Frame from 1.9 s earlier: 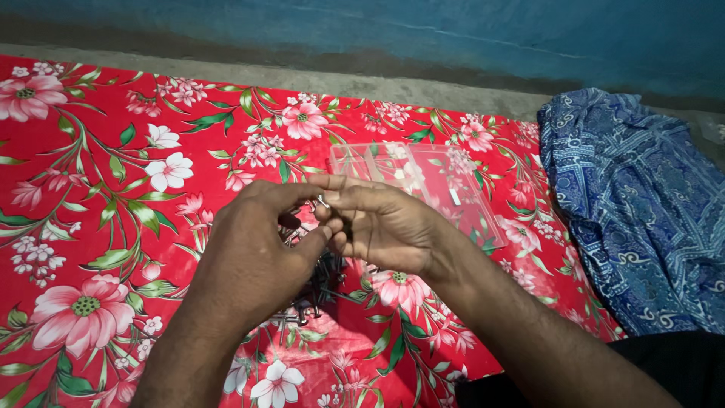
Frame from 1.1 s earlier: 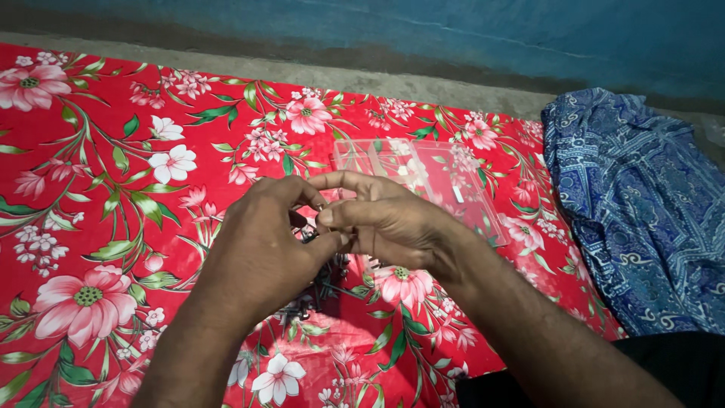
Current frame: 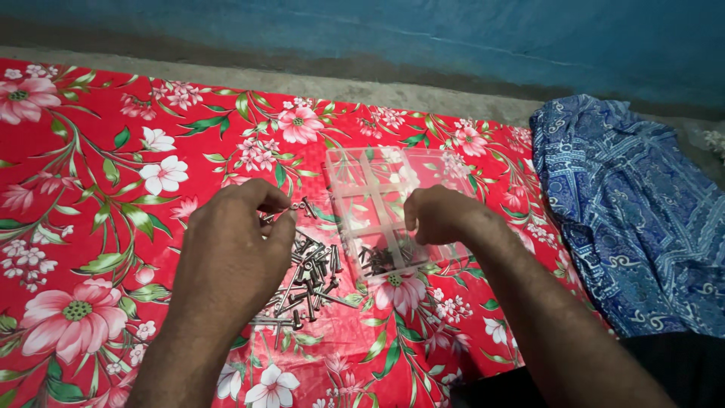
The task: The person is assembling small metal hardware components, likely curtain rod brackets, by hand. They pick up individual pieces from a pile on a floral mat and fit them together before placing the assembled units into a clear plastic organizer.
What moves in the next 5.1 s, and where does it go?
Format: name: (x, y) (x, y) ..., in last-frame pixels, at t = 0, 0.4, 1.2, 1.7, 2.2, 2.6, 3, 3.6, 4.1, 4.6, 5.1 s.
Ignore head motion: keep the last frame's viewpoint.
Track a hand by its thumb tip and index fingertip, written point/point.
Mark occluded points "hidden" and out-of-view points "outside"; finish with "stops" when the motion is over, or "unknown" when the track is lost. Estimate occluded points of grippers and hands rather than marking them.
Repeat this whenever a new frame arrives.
small silver screw: hidden hidden hidden hidden hidden hidden (310, 233) (313, 222) stops
left hand: (287, 216)/(277, 205) (249, 208)/(236, 184) (261, 208)/(253, 198) (264, 210)/(255, 203) (266, 215)/(265, 209) (273, 219)/(275, 208) (315, 258)/(306, 204) (317, 250)/(305, 201) (314, 248)/(300, 199) (320, 242)/(301, 195) (320, 244)/(297, 198)
right hand: (423, 237)/(414, 227) (357, 228)/(338, 227) (333, 270)/(314, 256) (334, 280)/(317, 259) (332, 273)/(307, 258) (308, 260)/(300, 248) (317, 229)/(313, 191) (318, 223)/(309, 191) stops

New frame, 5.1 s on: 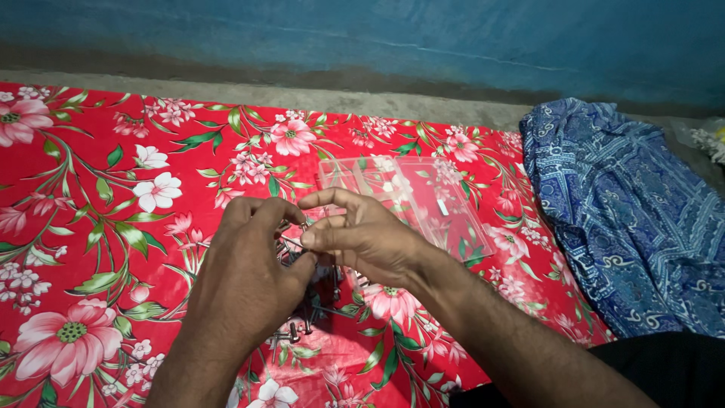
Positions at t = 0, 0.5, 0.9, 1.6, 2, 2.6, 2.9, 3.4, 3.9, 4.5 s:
left hand: (314, 257)/(291, 212) (311, 256)/(294, 208) (305, 255)/(286, 216) (296, 243)/(279, 234) (293, 234)/(286, 230) (312, 252)/(311, 194) (318, 244)/(309, 198) (314, 246)/(303, 199) (313, 245)/(303, 201) (307, 237)/(297, 218)
right hand: (313, 235)/(302, 204) (309, 235)/(300, 208) (310, 233)/(303, 207) (307, 238)/(302, 224) (311, 230)/(307, 219) (316, 225)/(319, 229) (319, 227)/(322, 231) (323, 219)/(308, 225) (323, 216)/(308, 220) (325, 218)/(319, 215)

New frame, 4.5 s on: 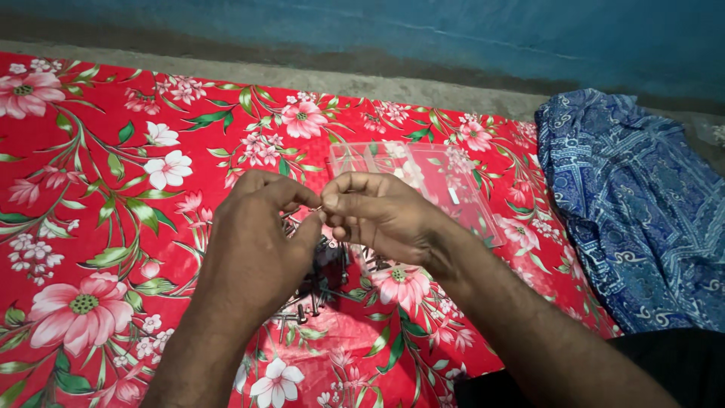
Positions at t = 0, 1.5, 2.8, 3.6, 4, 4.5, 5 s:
left hand: (317, 220)/(307, 200) (294, 210)/(288, 203) (207, 195)/(221, 180) (215, 209)/(217, 193) (224, 213)/(227, 200) (245, 211)/(234, 212) (295, 218)/(293, 192)
right hand: (335, 201)/(329, 199) (392, 189)/(384, 179) (365, 215)/(340, 204) (336, 251)/(304, 228) (293, 267)/(262, 236) (292, 276)/(278, 266) (317, 205)/(304, 183)

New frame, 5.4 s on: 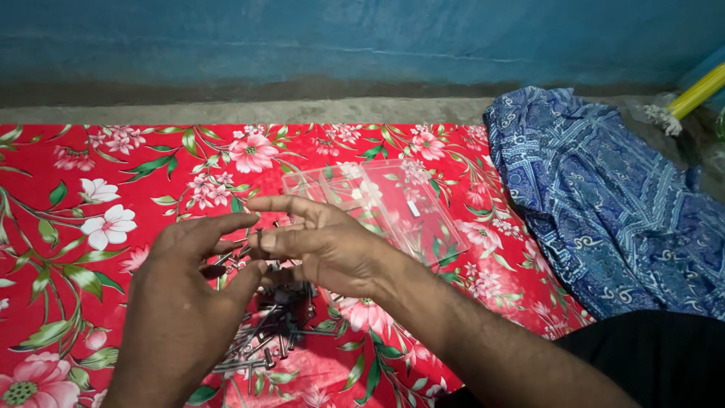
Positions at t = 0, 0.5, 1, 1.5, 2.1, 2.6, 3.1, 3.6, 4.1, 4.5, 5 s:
short dark screw: (259, 241) (262, 240) (256, 239) (253, 257) (255, 245) hidden hidden hidden hidden hidden hidden
left hand: (258, 267)/(244, 218) (258, 260)/(251, 223) (256, 265)/(244, 208) (249, 264)/(240, 217) (252, 261)/(238, 210) (236, 258)/(238, 216) (242, 253)/(241, 229) (232, 251)/(235, 229) (213, 251)/(218, 227) (222, 245)/(212, 246) (161, 236)/(173, 227)
right hand: (271, 237)/(252, 205) (272, 233)/(249, 211) (267, 245)/(257, 242) (262, 260)/(244, 255) (282, 226)/(256, 218) (323, 229)/(314, 216) (357, 256)/(352, 249) (327, 229)/(325, 221) (290, 264)/(273, 259) (300, 286)/(280, 288) (267, 362)/(243, 357)

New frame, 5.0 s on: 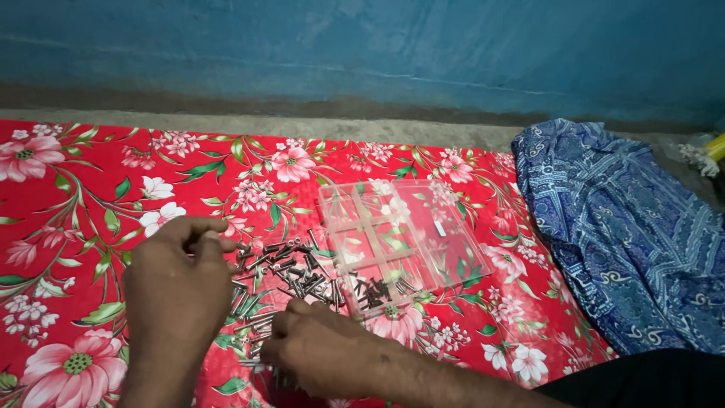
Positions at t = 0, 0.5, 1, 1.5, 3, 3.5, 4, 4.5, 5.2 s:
left hand: (210, 238)/(220, 230) (199, 246)/(216, 234) (200, 253)/(216, 237) (221, 259)/(227, 251) (178, 327)/(170, 295) (201, 344)/(195, 310) (241, 344)/(266, 328) (210, 311)/(230, 295) (191, 328)/(171, 315)
right hand: (293, 367)/(270, 361) (306, 354)/(282, 347) (315, 328)/(295, 292) (326, 277)/(291, 249) (346, 270)/(317, 265) (336, 277)/(312, 267) (320, 287)/(305, 282) (329, 325)/(280, 307) (296, 324)/(271, 311)

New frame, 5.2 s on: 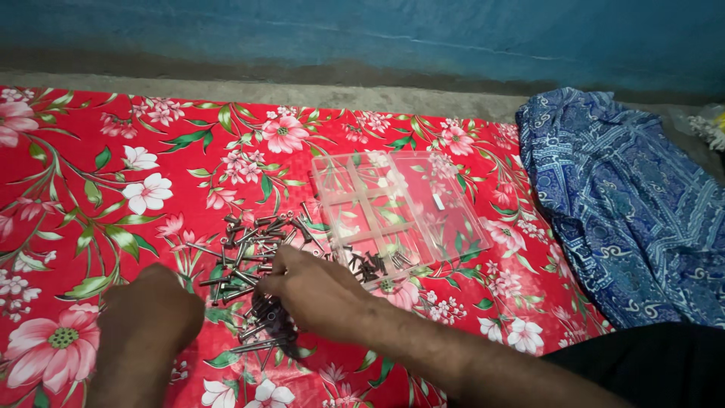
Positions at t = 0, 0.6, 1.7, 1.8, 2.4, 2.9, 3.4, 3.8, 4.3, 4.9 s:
small metal bolt: hidden hidden (257, 238) (259, 235) (281, 240) (279, 229) (274, 235) stops
left hand: (181, 304)/(159, 291) (201, 289)/(207, 260) (248, 241)/(251, 231) (251, 241)/(252, 230) (276, 253)/(272, 199) (278, 258)/(269, 216) (284, 259)/(268, 224) (281, 253)/(265, 219) (277, 250)/(253, 218) (261, 234)/(258, 227)
right hand: (287, 300)/(261, 287) (290, 300)/(272, 289) (267, 252)/(270, 246) (272, 245)/(272, 241) (288, 235)/(283, 201) (288, 235)/(280, 200) (289, 238)/(280, 206) (287, 231)/(277, 211) (292, 237)/(283, 228) (289, 237)/(282, 228)

